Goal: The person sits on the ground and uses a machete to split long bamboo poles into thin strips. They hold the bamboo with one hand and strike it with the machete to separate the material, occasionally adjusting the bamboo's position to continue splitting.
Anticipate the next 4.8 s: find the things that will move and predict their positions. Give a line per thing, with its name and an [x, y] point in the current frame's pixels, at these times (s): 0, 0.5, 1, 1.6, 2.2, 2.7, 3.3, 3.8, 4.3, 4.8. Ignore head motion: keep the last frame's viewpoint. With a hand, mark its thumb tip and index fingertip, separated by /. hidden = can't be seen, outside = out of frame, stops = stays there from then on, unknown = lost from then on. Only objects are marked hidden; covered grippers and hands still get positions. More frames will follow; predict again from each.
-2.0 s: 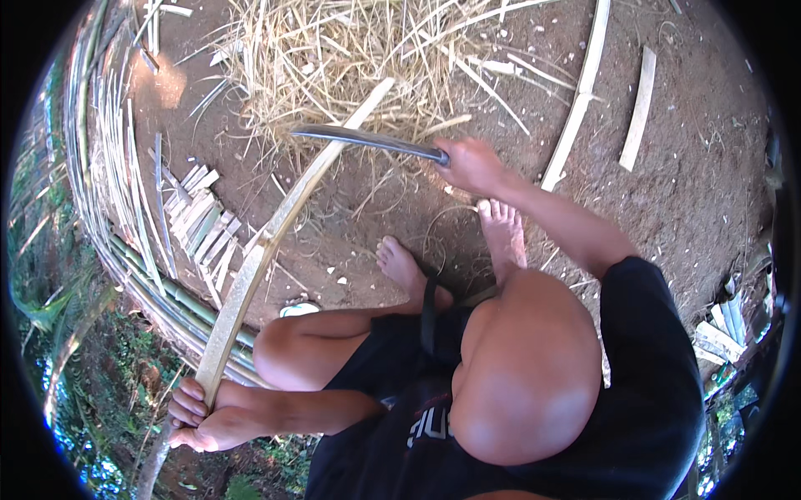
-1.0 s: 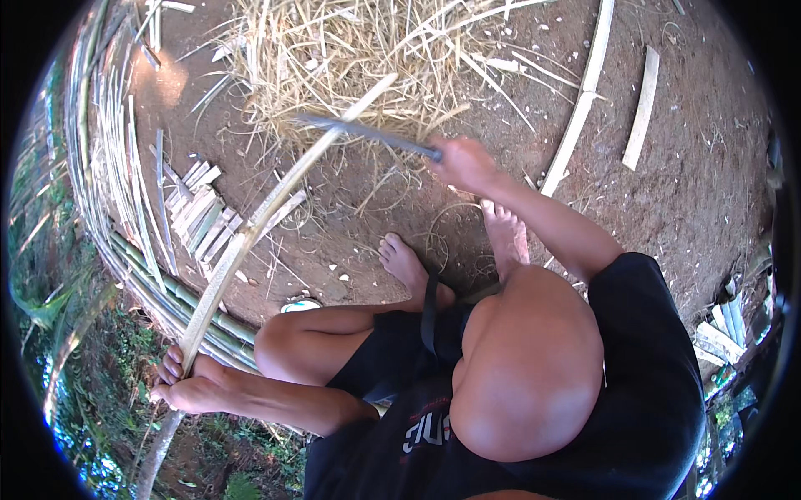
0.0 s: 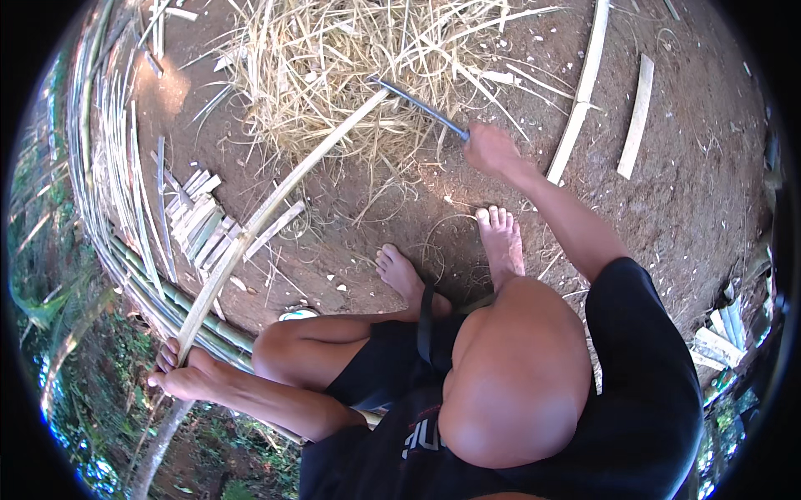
long bamboo slat: [255, 225] [235, 265] [178, 295] [311, 109] [104, 282] [170, 262] [163, 292] [180, 276] [207, 309] [235, 283]
machete: [432, 112] [414, 134] [356, 400] [356, 400] [434, 137] [434, 125] [429, 163] [421, 165] [246, 314] [323, 171]
left hand: [148, 384]/[160, 368] [130, 440]/[143, 425] unknown
right hand: [474, 144]/[475, 142] [459, 145]/[471, 120] [371, 244]/[382, 232] [317, 112]/[304, 137] [470, 128]/[482, 115] [467, 150]/[485, 134] [456, 181]/[468, 188] [457, 195]/[465, 191] [339, 282]/[347, 253] [391, 193]/[405, 186]

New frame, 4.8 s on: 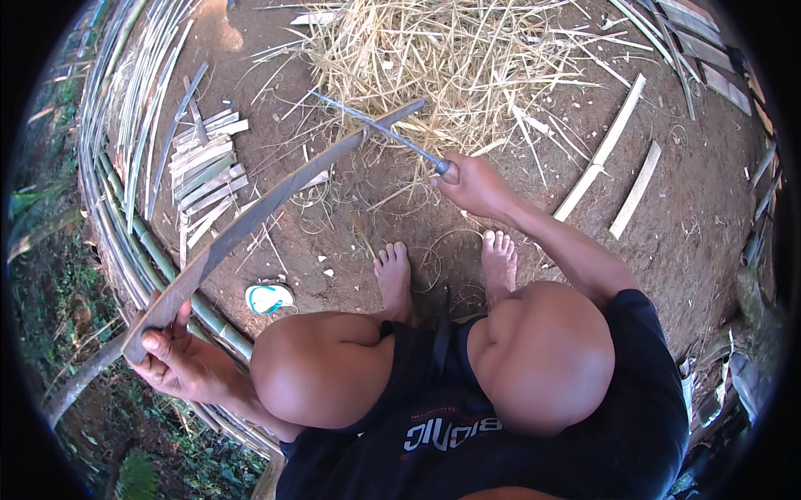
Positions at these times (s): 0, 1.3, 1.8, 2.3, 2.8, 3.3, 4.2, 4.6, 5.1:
long bamboo slat: [265, 206] [275, 224] [278, 224] [284, 215] [271, 220] [273, 196] [286, 200] [287, 203] [291, 192]
machete: [394, 137] [379, 158] [386, 165] [430, 134] [413, 163] [460, 130] [339, 213] [327, 226] [374, 160]
left hand: [144, 342]/[145, 320] [165, 379]/[155, 357] [170, 394]/[153, 366] [172, 383]/[157, 360] [398, 259]/[394, 247] [135, 361]/[129, 306] [105, 402]/[137, 356] [111, 401]/[141, 357] [106, 394]/[135, 355]
right hand: [433, 185]/[444, 184] [443, 205]/[446, 200] [453, 204]/[452, 199] [468, 175]/[467, 174] [472, 175]/[470, 174] [490, 171]/[491, 168] [417, 231]/[418, 223] [432, 213]/[431, 205] [448, 209]/[443, 204]

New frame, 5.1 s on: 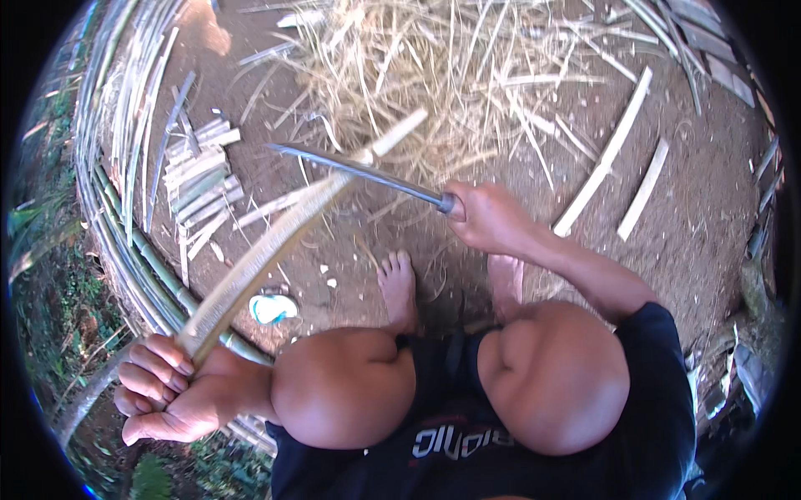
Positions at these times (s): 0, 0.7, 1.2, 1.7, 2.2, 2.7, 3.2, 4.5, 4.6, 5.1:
long bamboo slat: [288, 225] [288, 231] [290, 226] [271, 212] [246, 217] [259, 231] [258, 228] [263, 222] [262, 221] [265, 216]
machete: [376, 176] [367, 216] [434, 142] [442, 145] [425, 146] [342, 205] [395, 146] [371, 168] [358, 199] [426, 144]
left hand: [128, 446]/[149, 407] [121, 434]/[148, 400] [105, 409]/[137, 375] [99, 382]/[127, 358] [97, 388]/[102, 354] [123, 422]/[136, 411] [123, 431]/[137, 412] [109, 413]/[129, 391] [110, 418]/[129, 395] [106, 411]/[127, 392]
right hand: [455, 225]/[450, 220] [463, 198]/[458, 195] [480, 174]/[477, 175] [488, 172]/[490, 175] [468, 203]/[477, 200] [424, 227]/[420, 219] [449, 200]/[443, 193] [441, 198]/[435, 193] [439, 205]/[432, 200] [465, 182]/[461, 178]

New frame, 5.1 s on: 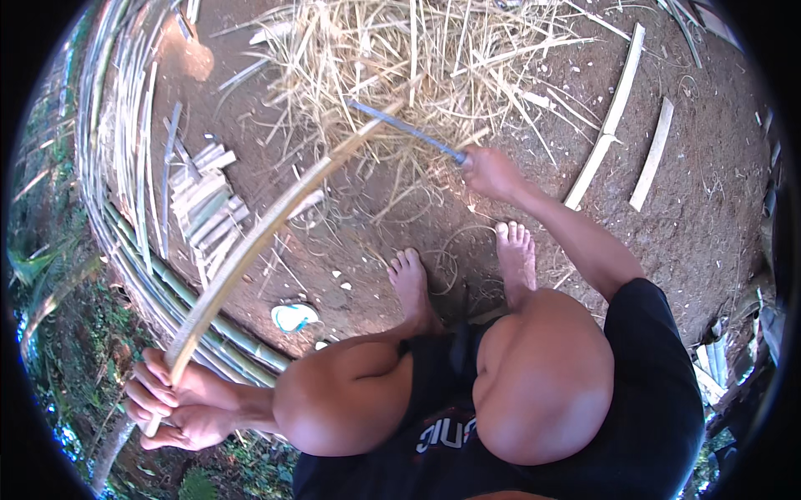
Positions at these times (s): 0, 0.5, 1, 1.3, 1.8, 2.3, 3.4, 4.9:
long bamboo slat: [254, 242] [251, 259] [205, 371] [231, 414] [286, 411] [281, 369] [278, 345] [286, 322]
machete: [418, 134] [306, 274] [290, 207] [191, 221] [306, 372] [341, 289] [343, 293] [319, 334]
left hand: [137, 445]/[153, 426] [160, 463]/[171, 447] [168, 480]/[146, 439] [209, 473]/[181, 435] [271, 482]/[251, 452] [253, 461]/[244, 437] [245, 443]/[237, 427] [250, 432]/[240, 418]
right hand: [464, 169]/[460, 165] [402, 248]/[398, 233] [396, 256]/[418, 238] [421, 314]/[422, 282] [392, 386]/[399, 373] [413, 330]/[422, 323] [429, 284]/[428, 276] [394, 324]/[389, 316]

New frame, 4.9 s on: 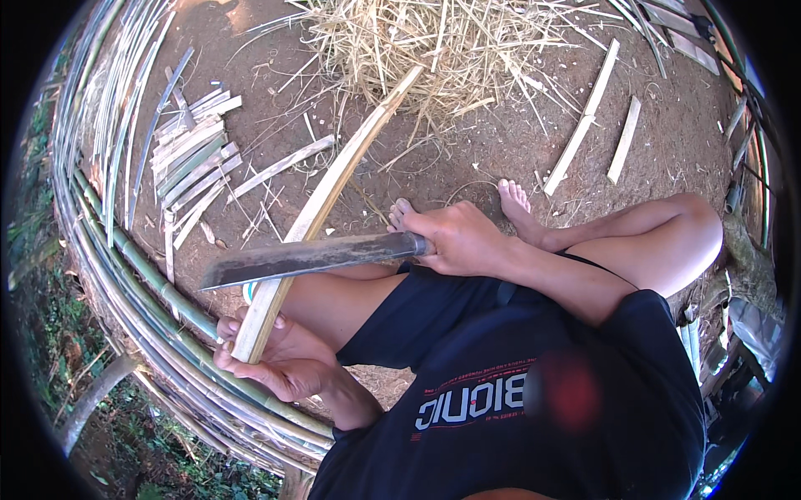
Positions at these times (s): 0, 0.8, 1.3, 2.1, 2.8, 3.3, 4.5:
long bamboo slat: [320, 203] [333, 245] [346, 248] [352, 225] [347, 226] [347, 218] [316, 200]
machete: [335, 254] [337, 292] [353, 275] [409, 161] [395, 155] [427, 123] [401, 135]
left hand: [234, 373]/[222, 348] [277, 390]/[257, 367] [290, 395]/[273, 368] [293, 390]/[272, 363] [275, 394]/[273, 364] [270, 390]/[270, 354] [218, 367]/[214, 338]
right hand: [424, 240]/[422, 228] [433, 297]/[442, 283] [443, 279]/[453, 271] [456, 229]/[462, 220] [455, 194]/[458, 194] [460, 172]/[460, 166] [445, 182]/[445, 175]

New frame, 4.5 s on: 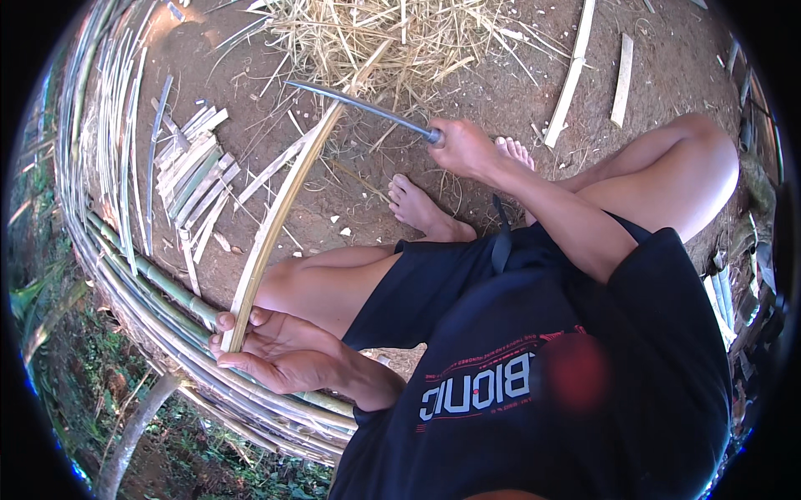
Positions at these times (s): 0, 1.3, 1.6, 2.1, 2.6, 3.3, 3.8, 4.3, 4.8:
long bamboo slat: [288, 194] [263, 167] [264, 159] [258, 167] [258, 174] [265, 177] [255, 188] [255, 192] [253, 195]
machete: [378, 112] [395, 70] [410, 67] [421, 74] [432, 66] [384, 83] [344, 127] [354, 114] [361, 116]
left hand: [221, 364]/[213, 338] [166, 341]/[169, 303] [167, 332]/[173, 295] [169, 328]/[176, 298] [168, 333]/[181, 312] [193, 293]/[197, 301] [188, 297]/[196, 310] [198, 304]/[184, 292] [205, 307]/[183, 292]
right hand: [432, 150]/[432, 143] [438, 102]/[435, 104] [439, 107]/[434, 103] [454, 102]/[453, 102] [451, 98]/[456, 102] [421, 113]/[415, 111] [414, 147]/[409, 141] [410, 146]/[409, 140] [410, 155]/[409, 145]

